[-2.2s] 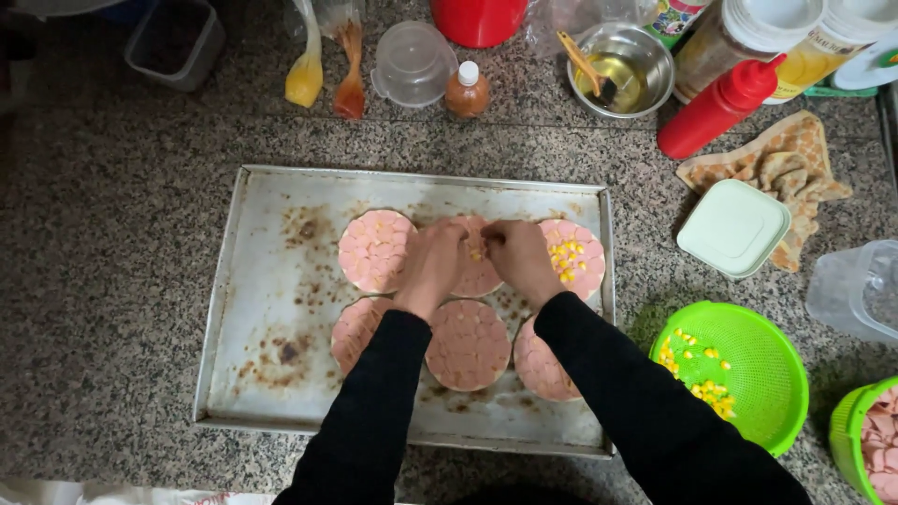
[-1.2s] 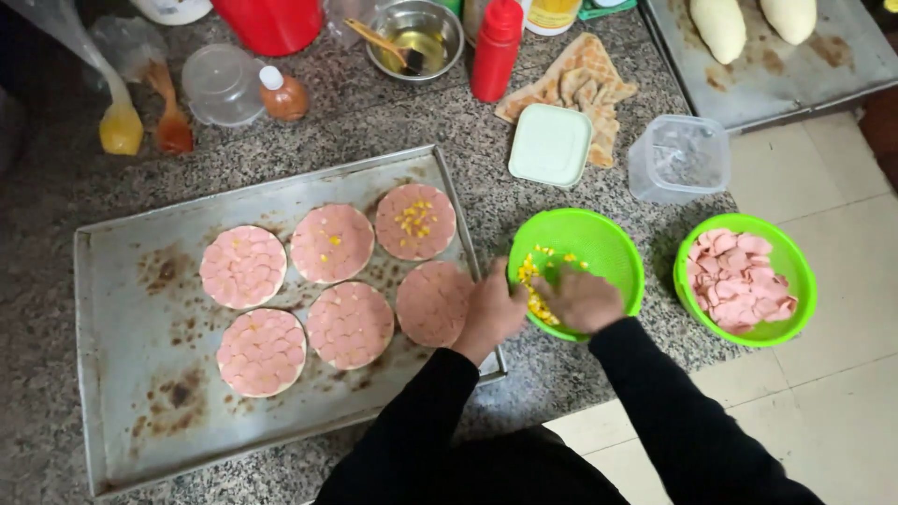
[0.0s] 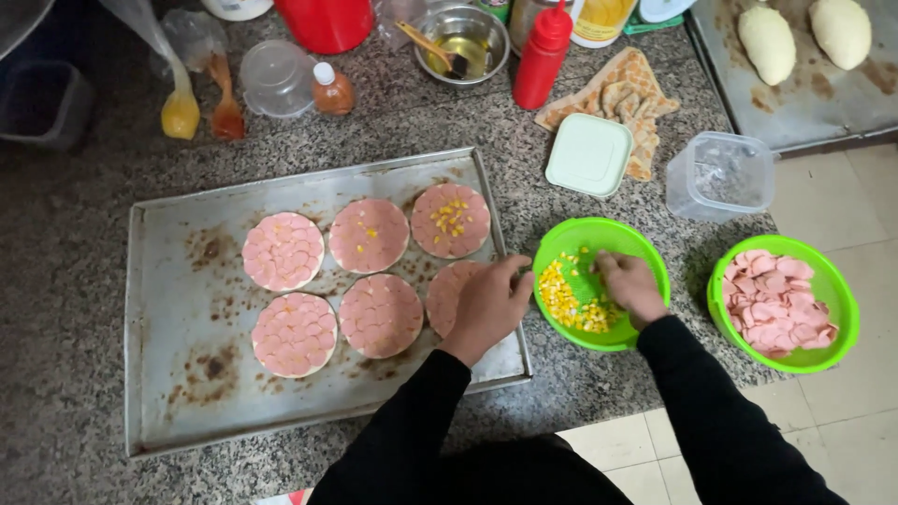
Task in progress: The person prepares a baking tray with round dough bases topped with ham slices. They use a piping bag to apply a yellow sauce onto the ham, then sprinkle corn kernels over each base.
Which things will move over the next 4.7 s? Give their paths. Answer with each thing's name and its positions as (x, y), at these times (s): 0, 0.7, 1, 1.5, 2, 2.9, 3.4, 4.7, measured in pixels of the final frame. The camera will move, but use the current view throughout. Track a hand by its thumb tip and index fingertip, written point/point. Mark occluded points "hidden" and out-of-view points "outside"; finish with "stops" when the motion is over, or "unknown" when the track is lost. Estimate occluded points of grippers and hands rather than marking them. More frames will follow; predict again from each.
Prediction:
handful of yellow corn kernels: (606, 281) (436, 237) (385, 231) (375, 235) stops
left hand: (532, 274)/(530, 260) (437, 245)/(422, 218) (378, 225)/(384, 216) (365, 229)/(378, 219) (351, 227)/(362, 222) (351, 224)/(360, 218) (357, 240)/(374, 236) (320, 237)/(334, 233)
right hand: (597, 254)/(590, 268) (424, 216)/(431, 225) (380, 230)/(387, 227) (380, 216)/(382, 211) (385, 217)/(391, 220) (380, 222)/(384, 218) (394, 235)/(393, 231) (392, 233)/(390, 230)

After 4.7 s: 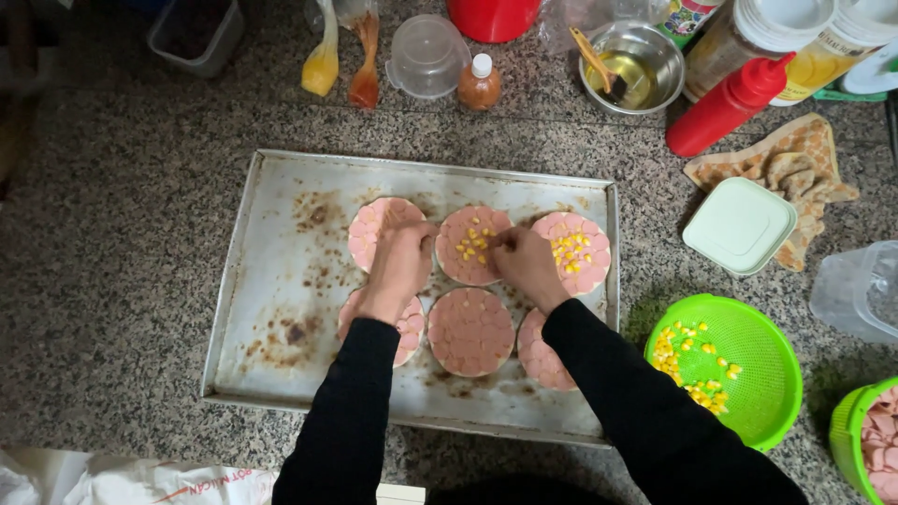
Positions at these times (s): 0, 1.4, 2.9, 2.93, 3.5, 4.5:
handful of yellow corn kernels: hidden hidden hidden hidden (669, 367) (584, 307)
left hand: (429, 236)/(442, 235) (370, 232)/(383, 221) (661, 369)/(646, 319) (660, 367)/(646, 318) (644, 361)/(637, 320) (582, 342)/(589, 303)
right hand: (496, 249)/(493, 244) (417, 227)/(403, 220) (687, 336)/(697, 325) (682, 336)/(691, 322) (660, 351)/(659, 355) (580, 276)/(568, 285)

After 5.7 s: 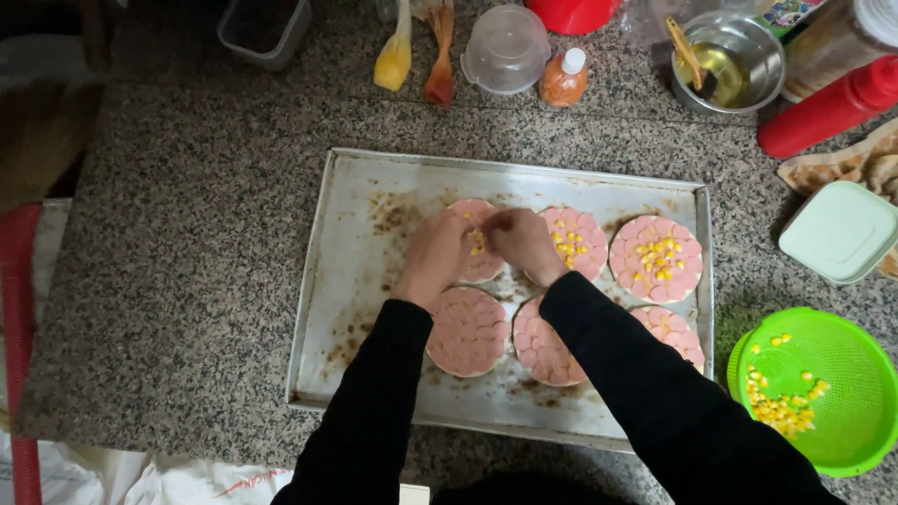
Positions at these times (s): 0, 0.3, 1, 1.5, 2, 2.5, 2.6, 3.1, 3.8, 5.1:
left hand: (484, 223)/(491, 219) (487, 206)/(486, 208) (455, 236)/(463, 227) (459, 228)/(469, 219) (451, 222)/(457, 217) (462, 253)/(469, 246) (462, 243)/(467, 245) (466, 247)/(473, 244) (567, 311)/(578, 299) (748, 389)/(742, 338)
right hand: (492, 232)/(484, 225) (492, 217)/(484, 210) (498, 233)/(491, 224) (478, 227)/(473, 228) (504, 229)/(491, 219) (491, 223)/(499, 222) (489, 220)/(494, 219) (504, 222)/(496, 240) (577, 281)/(564, 305) (738, 383)/(756, 377)

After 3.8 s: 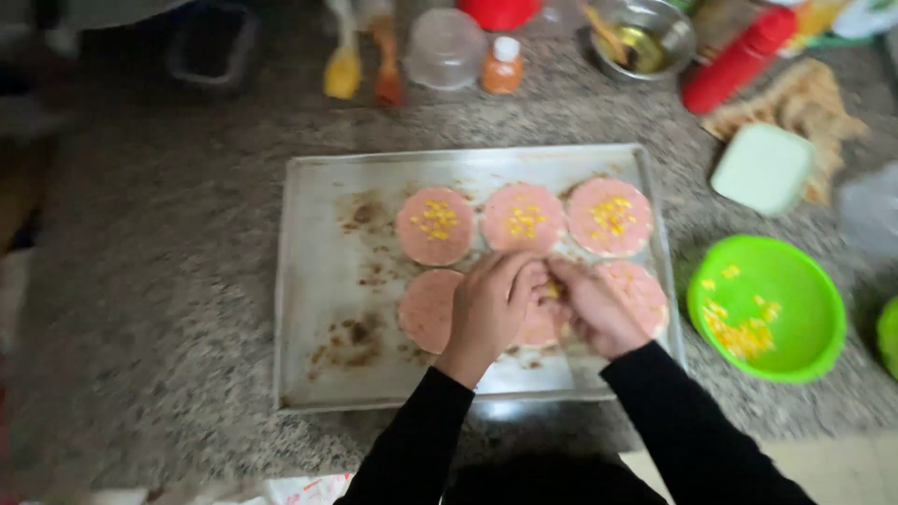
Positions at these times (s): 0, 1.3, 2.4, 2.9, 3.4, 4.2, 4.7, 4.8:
handful of yellow corn kernels: hidden hidden (759, 324) (708, 314) (470, 322) (447, 318) (441, 310) (443, 311)
left hand: (530, 268)/(539, 256) (708, 318)/(696, 275) (690, 341)/(671, 320) (668, 338)/(663, 315) (482, 329)/(473, 297) (435, 305)/(439, 299) (426, 306)/(429, 298) (431, 310)/(436, 312)
right hand: (539, 246)/(531, 271) (703, 320)/(719, 314) (753, 295)/(736, 313) (699, 277)/(689, 299) (466, 299)/(467, 314) (449, 297)/(449, 291) (463, 295)/(450, 289) (460, 297)/(446, 292)

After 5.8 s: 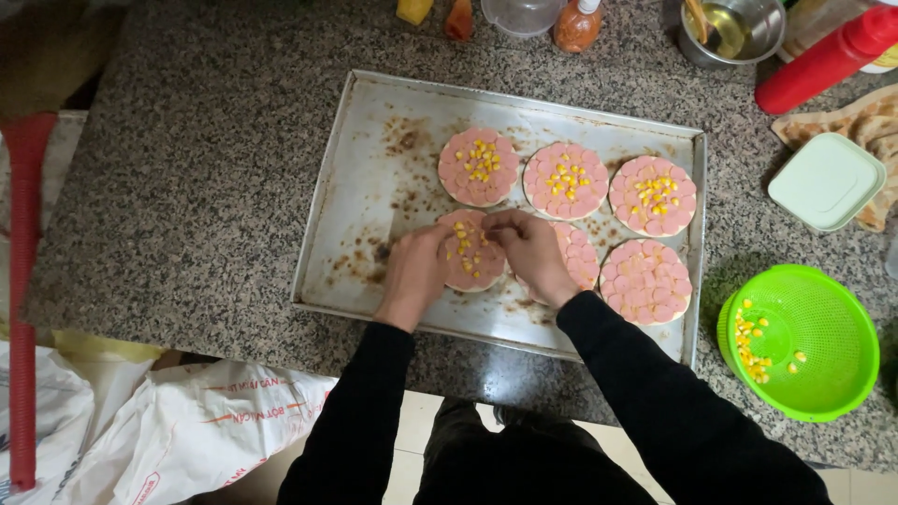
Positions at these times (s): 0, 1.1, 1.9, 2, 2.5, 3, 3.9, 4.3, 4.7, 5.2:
pinch of yellow corn kernels: hidden hidden hidden (733, 316) (759, 302) (513, 278) hidden hidden hidden hidden
left hand: (444, 245)/(456, 240) (450, 232)/(449, 227) (439, 261)/(439, 246) (440, 258)/(442, 240) (555, 275)/(563, 255) (512, 268)/(508, 269) (515, 235)/(515, 229) (715, 326)/(692, 291) (725, 319)/(722, 288) (719, 320)/(719, 289)
right hand: (503, 235)/(480, 223) (591, 247)/(576, 239) (723, 321)/(740, 311) (719, 320)/(728, 314) (767, 291)/(756, 287) (528, 254)/(519, 255) (662, 258)/(644, 260) (760, 308)/(761, 304) (730, 335)/(718, 326) (700, 316)/(698, 320)

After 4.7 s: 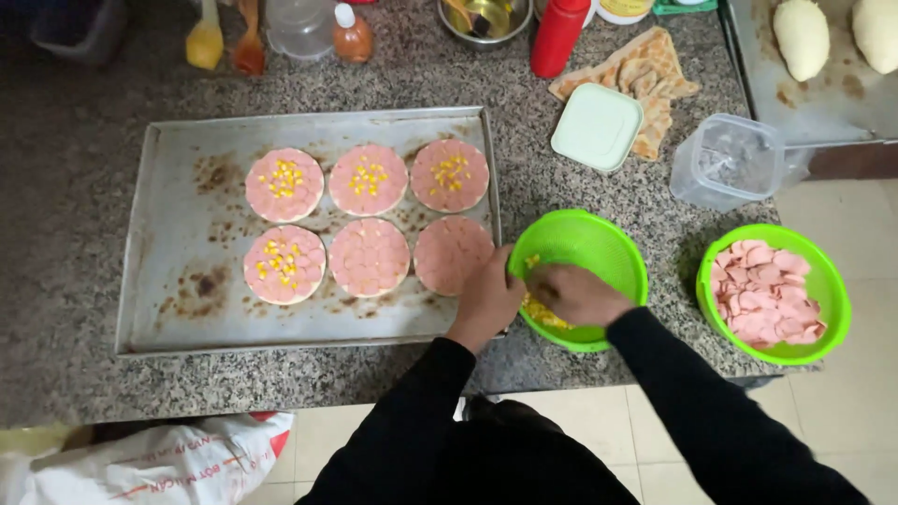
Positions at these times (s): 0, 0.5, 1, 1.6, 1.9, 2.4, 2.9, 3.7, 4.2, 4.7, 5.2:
handful of yellow corn kernels: hidden hidden (599, 274) (559, 262) (438, 248) (404, 253) (378, 250) (373, 254) stops
left hand: (512, 272)/(513, 244) (517, 274)/(519, 246) (513, 279)/(509, 262) (484, 274)/(488, 260) (409, 241)/(421, 243) (385, 258)/(382, 234) (375, 254)/(379, 236) (356, 266)/(364, 243) (354, 266)/(358, 254) (359, 264)/(359, 259) (349, 268)/(355, 264)
right hand: (536, 286)/(534, 280) (522, 275)/(534, 279) (582, 247)/(580, 265) (558, 226)/(551, 254) (430, 221)/(425, 247) (394, 226)/(384, 238) (370, 244)/(376, 246) (391, 241)/(385, 236) (381, 248)/(377, 238) (380, 248)/(371, 240) (397, 242)/(388, 235)

